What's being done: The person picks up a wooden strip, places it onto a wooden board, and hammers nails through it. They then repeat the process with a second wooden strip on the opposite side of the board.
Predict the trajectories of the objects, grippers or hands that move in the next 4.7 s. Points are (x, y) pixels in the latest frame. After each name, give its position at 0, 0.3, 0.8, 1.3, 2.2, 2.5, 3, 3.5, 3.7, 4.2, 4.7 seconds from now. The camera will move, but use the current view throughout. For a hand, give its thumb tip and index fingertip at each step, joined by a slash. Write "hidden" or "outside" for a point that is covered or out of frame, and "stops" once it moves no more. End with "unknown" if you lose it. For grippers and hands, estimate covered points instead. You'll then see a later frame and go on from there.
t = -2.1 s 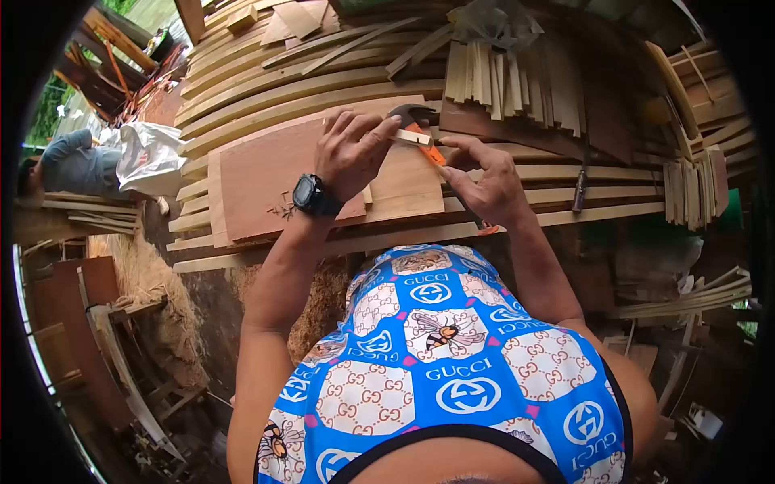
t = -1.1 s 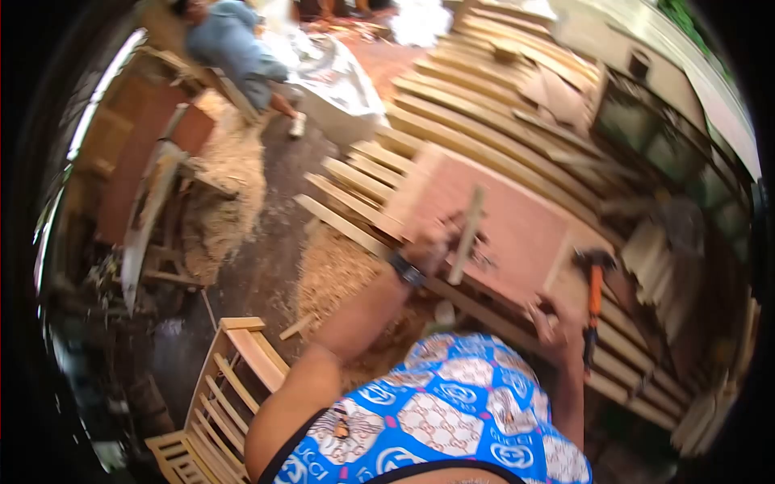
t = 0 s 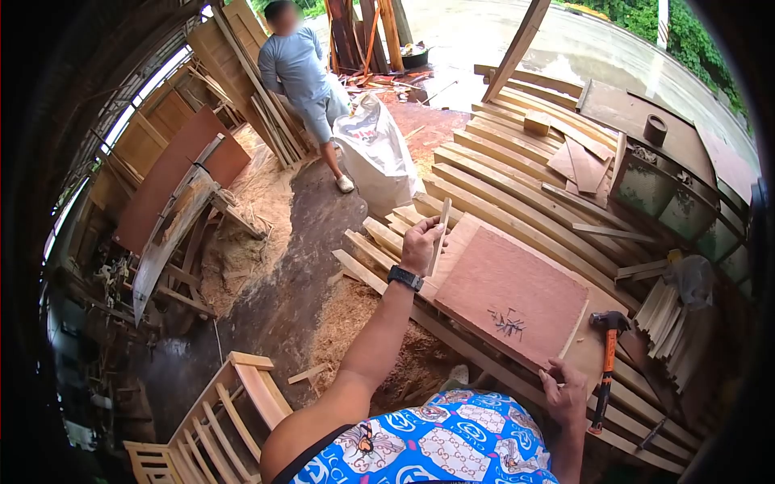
short wooden strip: (438, 237) (436, 232) (432, 233) (445, 238) (453, 239) (454, 243) (453, 258) (453, 260) (451, 264) stops
left hand: (441, 226)/(445, 221) (432, 217)/(441, 212) (436, 226)/(437, 222) (456, 235)/(446, 235) (456, 243)/(451, 231) (456, 248)/(451, 236) (440, 275)/(440, 267) (437, 291)/(427, 280) (439, 297)/(426, 284) (442, 304)/(427, 283) (444, 308)/(431, 288)
right hand: (545, 374)/(551, 363) (546, 377)/(552, 366) (548, 379)/(553, 366) (544, 377)/(548, 364) (544, 368)/(550, 355) (544, 363)/(550, 350) (510, 292)/(512, 279) (473, 220)/(474, 218) (466, 225)/(470, 224) (466, 230)/(472, 232) (468, 229)/(475, 234)

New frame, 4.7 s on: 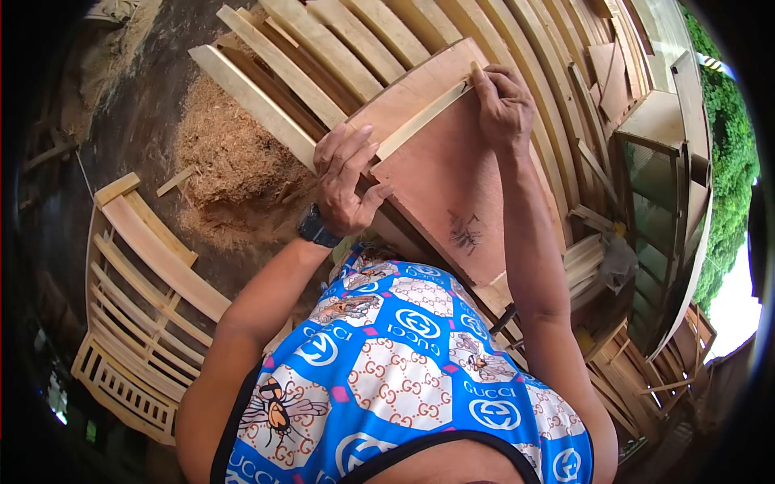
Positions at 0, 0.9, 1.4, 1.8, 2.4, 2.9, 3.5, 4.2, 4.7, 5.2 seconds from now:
short wooden strip: (423, 120) (423, 115) (422, 36) (418, 41) (400, 35) (414, 33) (410, 36) (416, 37) (418, 51) (428, 63)
long wooden strip: hidden hidden hidden (593, 308) (588, 296) (587, 299) (618, 304) (619, 319) (602, 250) (562, 173)
left hand: (393, 186)/(376, 145) (392, 162)/(381, 129) (423, 43)/(387, 21) (426, 46)/(376, 30) (412, 42)/(369, 26) (417, 42)/(375, 31) (413, 40)/(372, 30) (418, 39)/(375, 30) (426, 52)/(384, 44) (431, 62)/(400, 57)
right hand: (473, 71)/(474, 79) (559, 173)/(559, 164) (582, 286)/(586, 281) (577, 292)/(582, 289) (572, 296)/(573, 296) (564, 301)/(564, 301) (587, 314)/(592, 315) (593, 318)/(602, 298) (565, 262)/(573, 237) (554, 194)/(554, 169)

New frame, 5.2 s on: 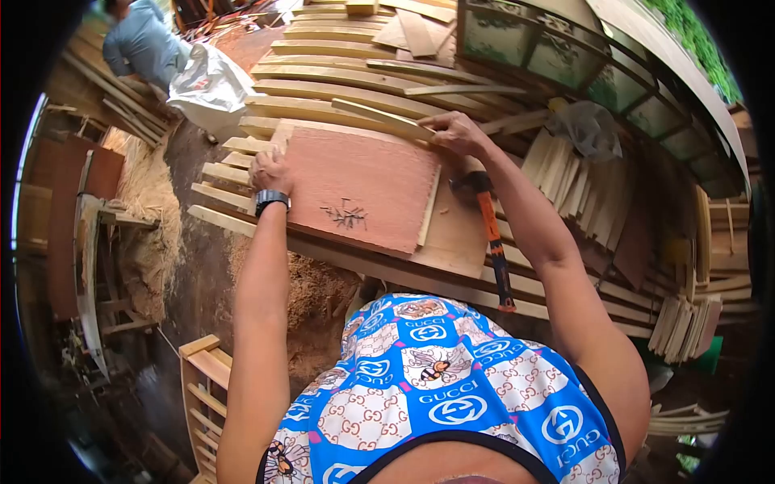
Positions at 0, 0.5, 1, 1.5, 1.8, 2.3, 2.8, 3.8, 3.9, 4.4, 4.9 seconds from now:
long wooden strip: (385, 119) (359, 119) (349, 126) (337, 127) (322, 123) (313, 121) (313, 121) (310, 121) (309, 121) (308, 120) (323, 122)
left hand: (274, 146)/(266, 157) (281, 147)/(271, 152) (282, 149)/(272, 151) (305, 128)/(292, 116) (313, 125)/(299, 120) (311, 126)/(302, 130) (311, 126)/(302, 132) (308, 128)/(299, 132) (308, 127)/(299, 132) (303, 126)/(297, 127) (305, 129)/(300, 135)
right hand: (437, 139)/(420, 123) (422, 133)/(406, 122) (415, 135)/(399, 125) (389, 145)/(384, 127) (352, 139)/(351, 123) (330, 131)/(341, 128) (326, 135)/(341, 131) (318, 134)/(328, 126) (318, 134)/(328, 128) (320, 134)/(326, 128) (325, 136)/(330, 120)

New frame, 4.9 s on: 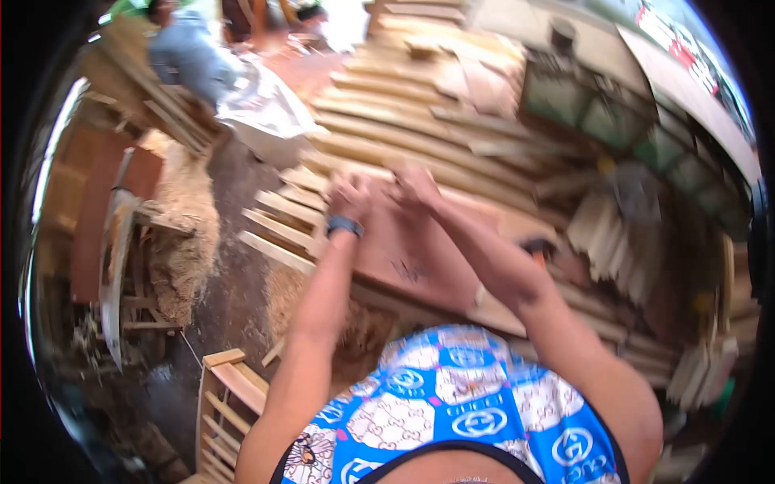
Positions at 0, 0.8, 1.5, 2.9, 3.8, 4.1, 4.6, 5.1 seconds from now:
claw hammer with orange and black handle: (539, 255) (539, 255) (539, 255) (539, 255) (539, 255) (539, 255) (539, 286) (538, 287)
long wooden strip: (383, 175) (425, 188) (425, 189) (427, 193) (438, 191) (428, 192) stops
left hand: (362, 177)/(356, 180) (363, 176)/(355, 179) (362, 177)/(358, 181) (358, 180)/(354, 184) (362, 185)/(363, 175) (362, 180)/(361, 173) (383, 222)/(377, 210) (412, 251)/(412, 250)
right hand: (382, 187)/(386, 171) (499, 217)/(497, 202) (486, 223)/(496, 224) (475, 215)/(491, 216) (504, 228)/(519, 209) (570, 237)/(581, 229) (536, 314)/(551, 298) (530, 306)/(539, 302)

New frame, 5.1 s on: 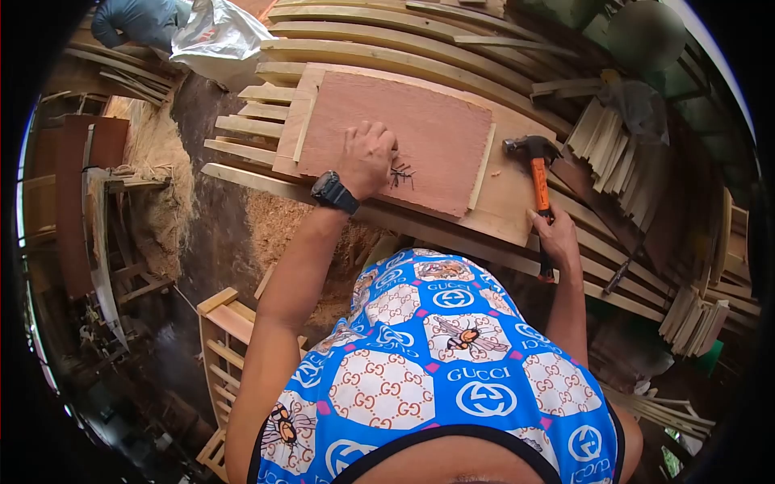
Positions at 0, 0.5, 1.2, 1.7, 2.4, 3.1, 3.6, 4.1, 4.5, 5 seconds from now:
claw hammer with orange and black handle: (541, 194) (535, 194) (403, 62) (359, 82) (332, 79) (379, 93) (384, 100) (378, 106) (332, 84) (308, 73)
small metal nail: (394, 163) (299, 101) (320, 70) (325, 71) (328, 75) hidden hidden hidden hidden hidden
left hand: (393, 150)/(393, 148) (305, 102)/(305, 96) (321, 70)/(322, 71) (322, 73)/(322, 72) (324, 77)/(322, 76) (321, 87)/(315, 75) (307, 91)/(298, 82) (306, 91)/(300, 71) (312, 105)/(312, 82) (312, 100)/(313, 76)
right hand: (532, 214)/(541, 211) (529, 213)/(537, 220) (421, 125)/(430, 117) (371, 129)/(378, 111) (366, 119)/(354, 72) (391, 142)/(403, 119) (394, 155)/(400, 140) (391, 157)/(396, 139) (367, 136)/(370, 88) (349, 127)/(327, 79)

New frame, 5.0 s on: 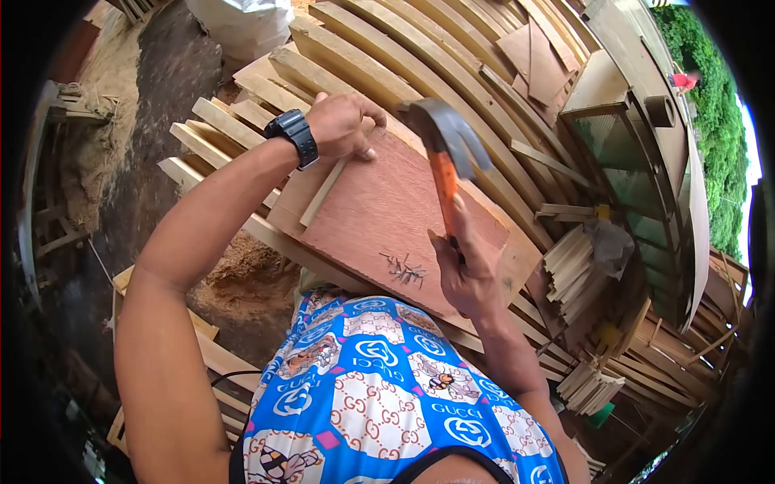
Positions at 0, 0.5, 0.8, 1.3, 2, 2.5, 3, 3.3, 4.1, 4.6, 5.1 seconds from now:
claw hammer with orange and black handle: (447, 194) (429, 196) (431, 195) (454, 214) (495, 312) (510, 322) (519, 320) (522, 313) (537, 296) (533, 287) (536, 289)
small metal nail: hidden hidden hidden hidden hidden (390, 228) (469, 233) (488, 211) (492, 213) (491, 214) (503, 219)
left hand: (372, 155)/(379, 122) (373, 154)/(379, 123) (370, 155)/(376, 123) (369, 148)/(376, 115) (388, 240)/(388, 233) (392, 222)/(387, 220) (469, 235)/(470, 222) (488, 211)/(489, 204) (493, 213)/(492, 207) (492, 213)/(490, 209) (501, 230)/(503, 212)
right hand: (433, 240)/(447, 194) (428, 225)/(437, 187) (425, 226)/(436, 186) (445, 248)/(464, 205) (476, 333)/(495, 305) (497, 345)/(509, 318) (508, 342)/(520, 314) (511, 335)/(522, 307) (526, 316)/(543, 285) (521, 304)/(541, 277) (522, 310)/(546, 279)

